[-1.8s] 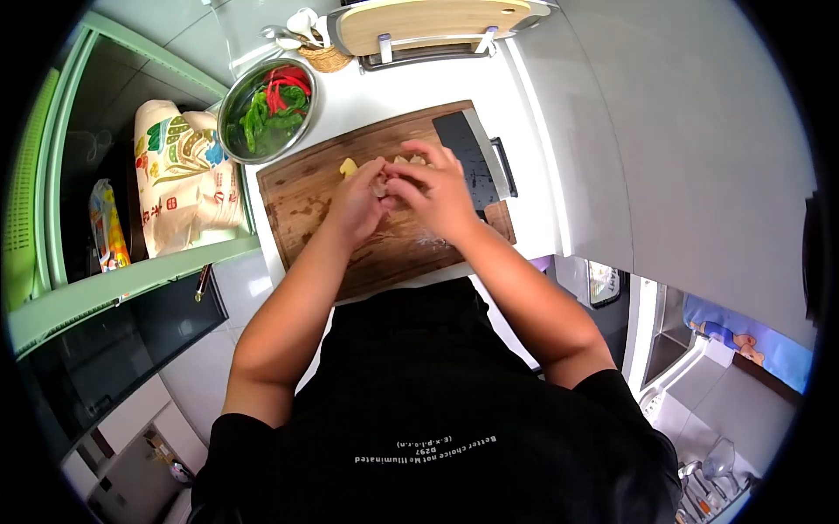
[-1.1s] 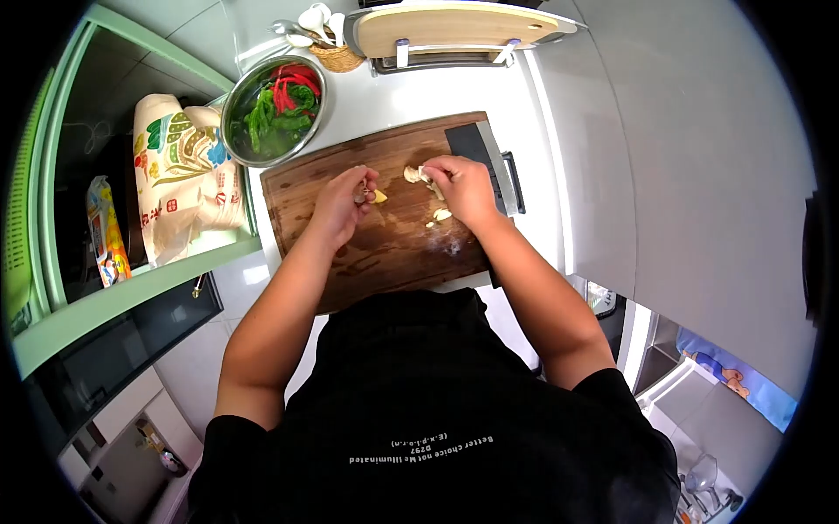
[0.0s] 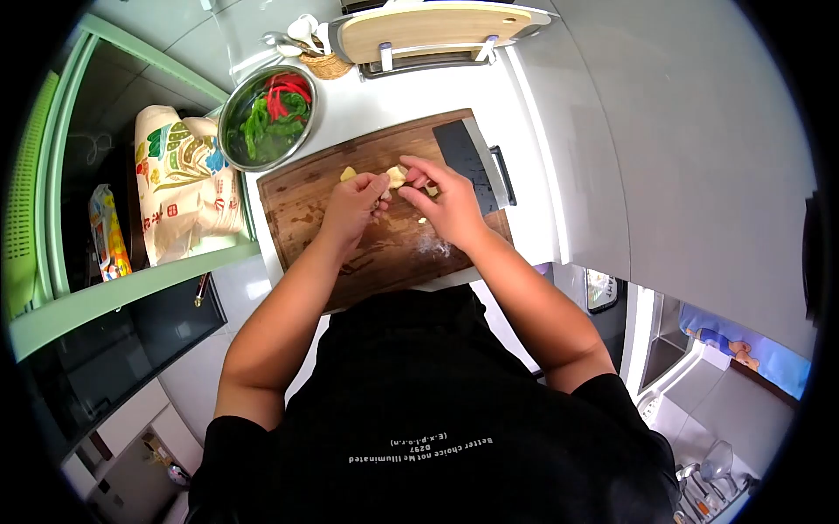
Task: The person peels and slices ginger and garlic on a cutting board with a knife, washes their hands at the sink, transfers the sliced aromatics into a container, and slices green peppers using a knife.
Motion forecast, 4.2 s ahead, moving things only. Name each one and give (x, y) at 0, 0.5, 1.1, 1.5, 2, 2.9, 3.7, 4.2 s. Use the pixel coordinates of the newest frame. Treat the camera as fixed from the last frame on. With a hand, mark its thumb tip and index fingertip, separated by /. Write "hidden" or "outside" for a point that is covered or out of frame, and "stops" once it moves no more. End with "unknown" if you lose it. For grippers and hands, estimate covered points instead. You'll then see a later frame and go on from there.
garlic clove: (396, 177) (406, 180) (403, 183) (409, 184) (411, 187) (415, 190) (390, 174) (390, 174)
bunch of garlic skins: (384, 195) (397, 196) hidden hidden hidden (387, 188) (347, 204) (349, 198)
left hand: (385, 174)/(390, 187) (394, 186)/(399, 187) (397, 194)/(399, 188) (398, 194)/(401, 192) (399, 186)/(404, 190) (385, 189)/(388, 188) (348, 182)/(356, 182) (351, 175)/(361, 178)
right hand: (405, 191)/(404, 166) (409, 190)/(412, 168) (410, 181)/(410, 174) (417, 176)/(410, 170) (416, 179)/(412, 171) (414, 185)/(407, 181) (410, 168)/(411, 170) (403, 169)/(406, 170)

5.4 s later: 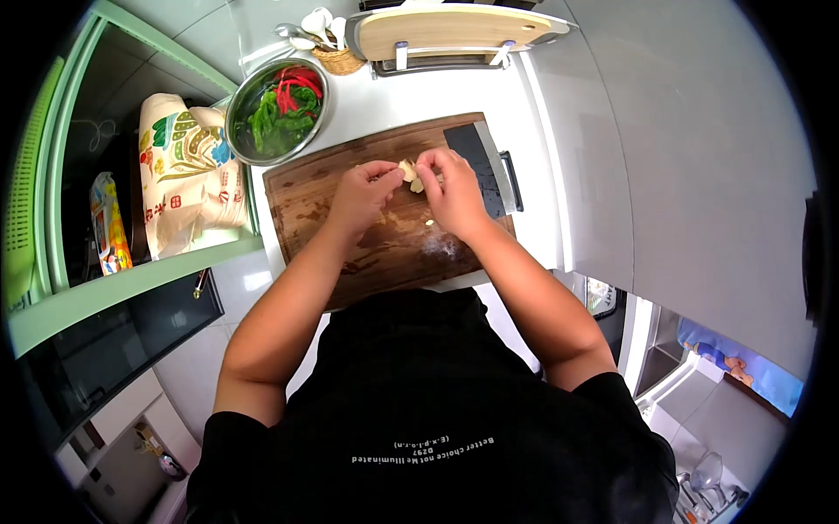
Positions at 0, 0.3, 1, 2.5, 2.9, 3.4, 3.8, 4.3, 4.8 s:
black cleaver: (475, 165) (475, 165) (475, 165) (475, 165) (475, 165) (475, 165) (473, 178) (500, 184) (473, 206)
garlic clove: (408, 170) (405, 169) (410, 174) (394, 173) (408, 195) (406, 190) (406, 190) (410, 241) (388, 249)
left hand: (401, 171)/(402, 173) (396, 170)/(400, 171) (395, 176)/(408, 175) (388, 173)/(397, 170) (399, 189)/(402, 187) (366, 188)/(378, 190) (407, 195)/(393, 188) (406, 234)/(404, 234) (375, 237)/(377, 244)
right hand: (418, 167)/(422, 166) (421, 165)/(419, 165) (421, 174)/(413, 178) (430, 179)/(425, 174) (436, 180)/(433, 171) (431, 210)/(445, 199) (473, 238)/(491, 208) (503, 238)/(518, 217) (493, 256)/(496, 235)

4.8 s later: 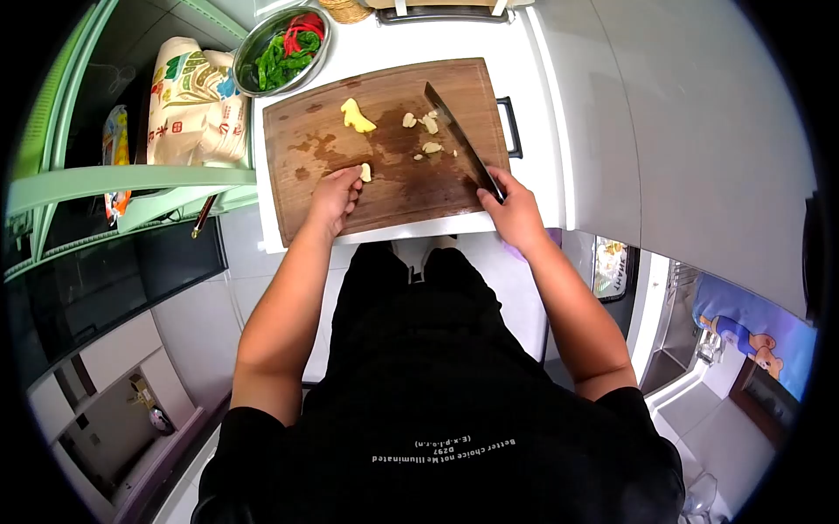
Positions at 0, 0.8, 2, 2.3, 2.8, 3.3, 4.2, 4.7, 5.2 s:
black cleaver: (463, 140) (404, 156) (398, 159) (392, 166) (357, 185) (350, 183) (492, 134) (488, 132) (485, 154)
garlic clove: (366, 172) (355, 184) (345, 184) (355, 182) (361, 180) (360, 181) (364, 180) (355, 174) hidden
left hand: (359, 167)/(361, 174) (360, 197)/(349, 186) (352, 200)/(345, 189) (353, 190)/(352, 179) (363, 194)/(358, 185) (360, 195)/(356, 188) (360, 190)/(354, 171) (360, 175)/(355, 176) (263, 159)/(273, 161)
right hand: (481, 192)/(486, 172) (429, 204)/(433, 181) (423, 205)/(426, 184) (423, 210)/(424, 190) (400, 230)/(403, 210) (395, 220)/(396, 208) (487, 164)/(502, 185) (479, 161)/(498, 177) (338, 186)/(335, 175)

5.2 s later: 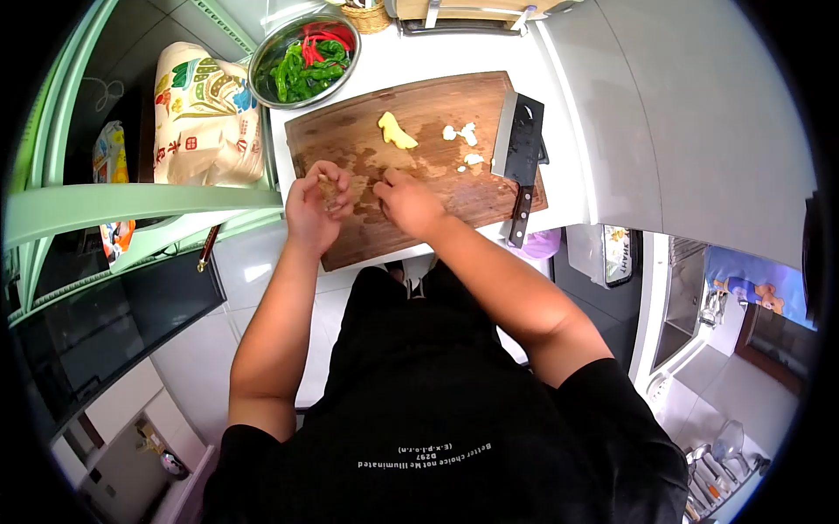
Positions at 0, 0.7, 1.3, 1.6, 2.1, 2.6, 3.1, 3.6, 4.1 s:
bunch of garlic skins: (328, 194) (594, 252) (657, 268) hidden hidden hidden hidden hidden hidden
left hand: (316, 175)/(329, 177) (607, 236)/(608, 247) (679, 246)/(657, 245) (684, 243)/(663, 237) (662, 237)/(648, 236) (664, 242)/(651, 241) (675, 241)/(664, 243) (667, 239)/(657, 241) (707, 266)/(703, 265)
right hand: (386, 202)/(382, 191) (611, 271)/(615, 265) (665, 301)/(677, 289) (658, 278)/(662, 268) (660, 239)/(671, 232) (645, 263)/(653, 252) (633, 265)/(637, 250) (622, 268)/(624, 256) (686, 297)/(693, 292)

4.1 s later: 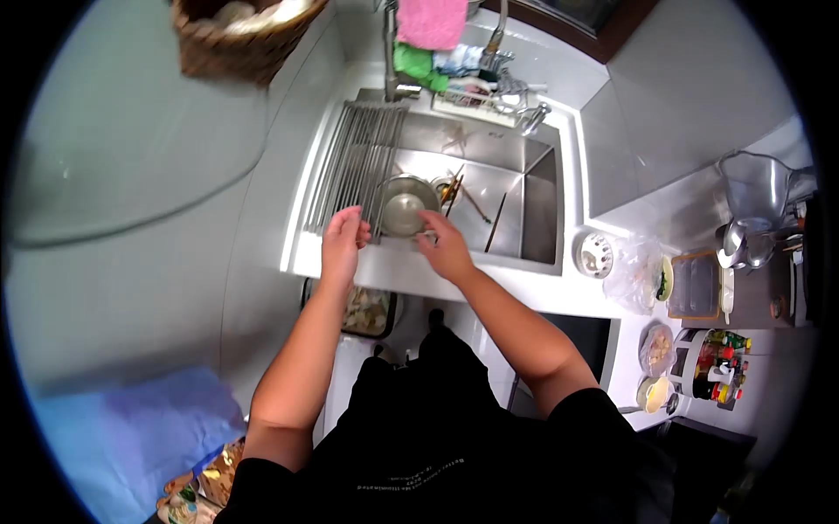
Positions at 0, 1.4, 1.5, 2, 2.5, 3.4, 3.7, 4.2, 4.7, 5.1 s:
left hand: (352, 214)/(360, 209) (491, 113)/(491, 117) (464, 120)/(465, 122) (462, 128)/(483, 139) (474, 131)/(471, 143) (447, 125)/(433, 135) (425, 199)/(423, 169) (311, 373)/(294, 358) outside outside
right hand: (418, 237)/(419, 213) (477, 136)/(456, 138) (469, 131)/(454, 137) (467, 109)/(468, 115) (471, 130)/(460, 132) (495, 130)/(487, 140) (456, 169)/(444, 175) (320, 348)/(306, 326) (227, 516)/(228, 500) outside/(218, 521)

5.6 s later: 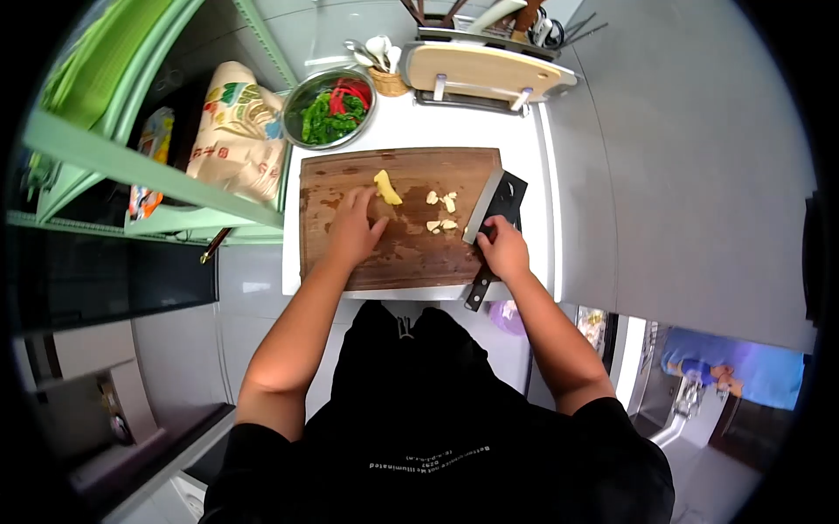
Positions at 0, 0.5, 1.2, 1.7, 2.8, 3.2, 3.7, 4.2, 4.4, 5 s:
black cleaver: (497, 211) (498, 219) (493, 217) (492, 213) (422, 205) (407, 204) (392, 234) (396, 238) (387, 220) (387, 231)
peeled ginger piece: (387, 189) (387, 189) (387, 189) (387, 189) (392, 231) stops
left hand: (382, 217)/(374, 191) (454, 233)/(449, 183) (484, 179)/(485, 170) (482, 177)/(480, 172) (385, 244)/(397, 230) (388, 240)/(393, 233) (387, 237)/(391, 231) stops
right hand: (478, 235)/(490, 223) (488, 263)/(514, 250) (506, 266)/(512, 257) (505, 263)/(511, 254) (428, 252)/(431, 241) (423, 249)/(423, 225) (420, 281)/(421, 259) (423, 282)/(426, 263) (414, 261)/(414, 246) (417, 279)/(419, 259)

